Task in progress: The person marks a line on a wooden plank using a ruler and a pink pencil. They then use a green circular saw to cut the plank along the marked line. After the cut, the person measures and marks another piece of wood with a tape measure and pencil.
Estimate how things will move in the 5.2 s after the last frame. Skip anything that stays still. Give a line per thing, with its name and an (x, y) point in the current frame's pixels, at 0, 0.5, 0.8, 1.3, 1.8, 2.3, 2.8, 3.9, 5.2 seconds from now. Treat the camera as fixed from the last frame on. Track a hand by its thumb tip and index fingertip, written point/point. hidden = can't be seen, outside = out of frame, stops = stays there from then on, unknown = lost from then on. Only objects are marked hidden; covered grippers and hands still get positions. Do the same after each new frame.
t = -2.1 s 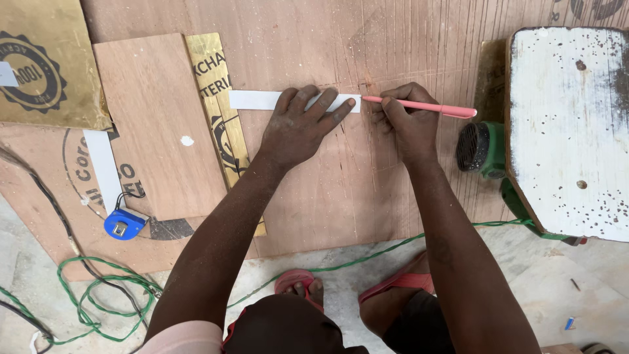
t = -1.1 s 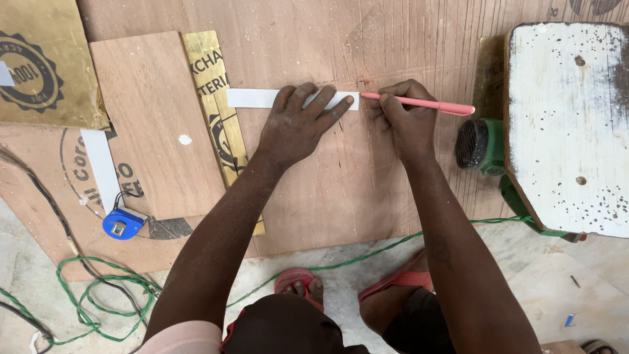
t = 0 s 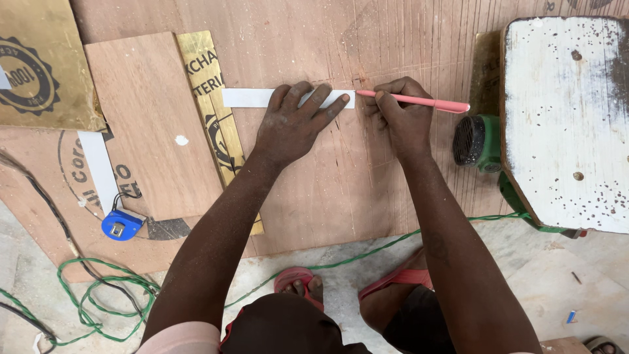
pink pencil: (413, 100) (414, 105) (410, 106) (411, 105) (411, 103) (411, 102) (411, 99) (408, 114) (408, 111)
right hand: (382, 93)/(381, 93) (381, 100)/(375, 93) (379, 103)/(372, 96) (378, 100)/(372, 95) (381, 98)/(374, 91) (379, 97)/(373, 91) (379, 96)/(373, 92) (373, 108)/(371, 106) (374, 107)/(372, 105)

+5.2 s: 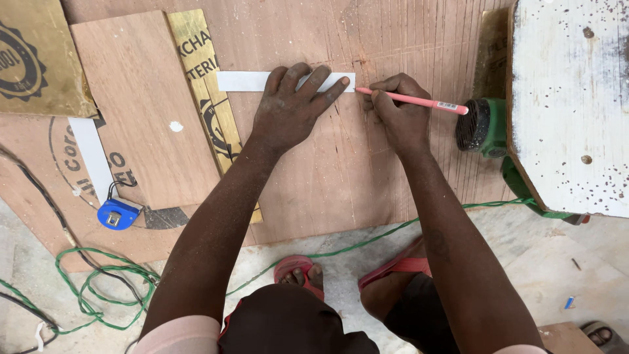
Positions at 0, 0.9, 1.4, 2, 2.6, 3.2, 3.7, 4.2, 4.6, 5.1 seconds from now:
pink pencil: (412, 100) (422, 95) (410, 140) (414, 131) (418, 128) (404, 121) stops
white laminate strip: (286, 82) (287, 81) (282, 65) (297, 67) stops
blue tape measure: (117, 214) (117, 214) (117, 214) (146, 219) (157, 206) (133, 203) stops
small plywood plank: (146, 110) (146, 110) (146, 110) (146, 110) (146, 110) (172, 133) (191, 139) (152, 157) (271, 97) (297, 68)
left hand: (324, 99)/(345, 78) (320, 99)/(344, 79) (302, 82)/(322, 53) (161, 229)/(122, 217) (151, 220)/(128, 216) (187, 179)/(139, 180) (186, 176)/(180, 184) (146, 204)/(151, 213) (249, 137)/(251, 145) (258, 136)/(246, 104)
right hand: (378, 94)/(376, 93) (383, 93)/(381, 96) (377, 167)/(389, 178) (390, 158)/(407, 171) (388, 154)/(406, 170) (308, 197)/(314, 179) (229, 246)/(217, 209) (319, 112)/(337, 69) (345, 110)/(355, 83) (321, 153)/(348, 100)

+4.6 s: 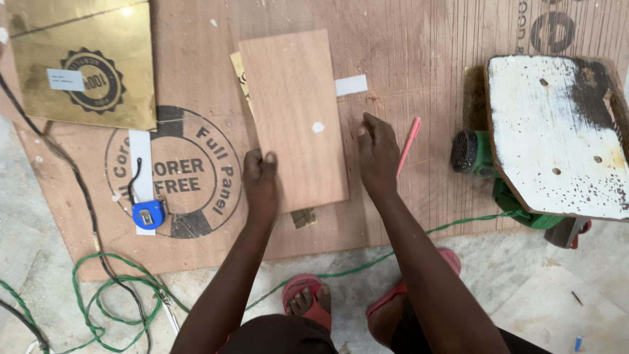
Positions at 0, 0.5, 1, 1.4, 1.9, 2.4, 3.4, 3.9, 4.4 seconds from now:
small plywood plank: (294, 120) (318, 97) (316, 90) (316, 91) (322, 86) (321, 79) (321, 76) (320, 81) (324, 83)
wide gold printed strip: (243, 84) (243, 84) (273, 129) (233, 141) stops
left hand: (272, 152)/(272, 160) (278, 153)/(271, 125) (288, 137)/(280, 110) (250, 145)/(236, 118) (301, 106)/(292, 72) (303, 108)/(292, 73) (303, 106)/(292, 72) (324, 122)/(318, 67) (334, 150)/(346, 68)
right hand: (357, 134)/(366, 113) (333, 172)/(359, 127) (340, 180)/(353, 132) (340, 180)/(354, 131) (337, 180)/(356, 131) (335, 177)/(354, 129) (334, 177)/(354, 129) (335, 173)/(354, 128) (392, 149)/(416, 138)

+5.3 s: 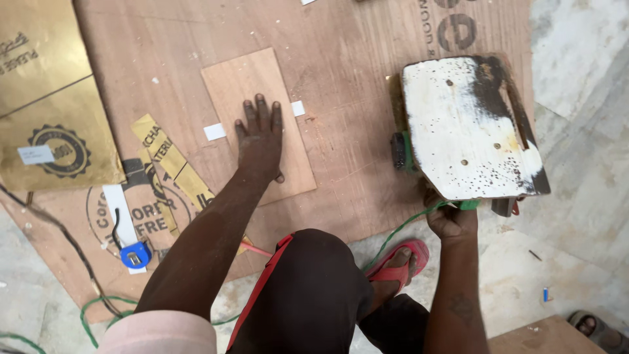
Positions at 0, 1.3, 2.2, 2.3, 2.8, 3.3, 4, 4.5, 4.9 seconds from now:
green circular saw: (467, 133) (317, 130) (308, 98) (309, 97) (308, 110) (310, 105) stops
left hand: (282, 181)/(273, 103) (267, 140)/(258, 99) (267, 152)/(259, 101) (254, 150)/(258, 100) (243, 149)/(244, 95) (274, 166)/(232, 100) stops
right hand: (464, 179)/(448, 180) (328, 178)/(333, 159) (315, 136)/(313, 119) (317, 136)/(315, 117) (321, 155)/(316, 131) (320, 151)/(316, 126) stops

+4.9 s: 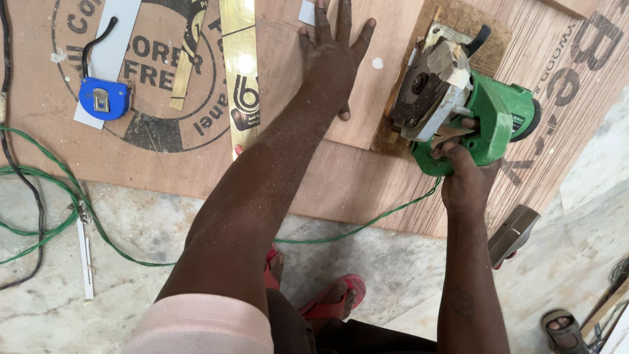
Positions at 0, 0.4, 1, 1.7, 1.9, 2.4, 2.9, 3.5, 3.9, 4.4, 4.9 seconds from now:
green circular saw: (458, 94) (461, 92) (464, 88) (465, 85) (462, 83) (461, 81) (463, 76) (463, 78) (460, 97) (459, 88) (458, 91)
left hand: (345, 114)/(372, 13) (352, 66)/(387, 17) (359, 88)/(401, 27) (362, 98)/(395, 30) (361, 98)/(396, 30) (362, 101)/(396, 30) (362, 98)/(394, 30) (365, 96)/(396, 30) (356, 84)/(396, 29) (364, 79)/(393, 28) (355, 80)/(396, 30)
right hand: (450, 149)/(465, 122) (454, 141)/(468, 126) (461, 136)/(472, 122) (470, 129)/(480, 113) (465, 131)/(477, 116) (460, 131)/(473, 115) (464, 126)/(475, 107) (470, 121)/(472, 110) (452, 156)/(460, 134) (446, 158)/(451, 138) (448, 158)/(457, 143)

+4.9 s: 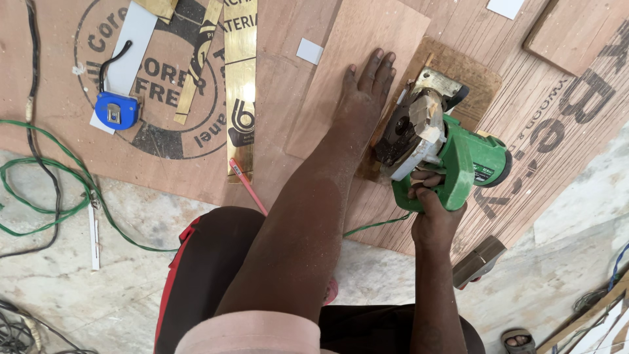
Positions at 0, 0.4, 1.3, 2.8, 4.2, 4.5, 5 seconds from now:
small plywood plank: (357, 84) (358, 82) (354, 86) (355, 86) (358, 89) (359, 87) (368, 92)
green circular saw: (438, 134) (437, 133) (435, 128) (439, 122) (443, 116) (446, 115) (495, 149)
left hand: (351, 105)/(393, 66) (351, 98)/(395, 64) (350, 106)/(391, 66) (356, 115)/(392, 70) (363, 119)/(392, 73) (364, 113)/(395, 72) (363, 107)/(412, 71)
right hand: (422, 192)/(430, 180) (421, 193)/(429, 182) (421, 187)/(428, 178) (426, 181)/(432, 174) (431, 174)/(437, 166) (435, 171)/(441, 163) (516, 191)/(523, 179)

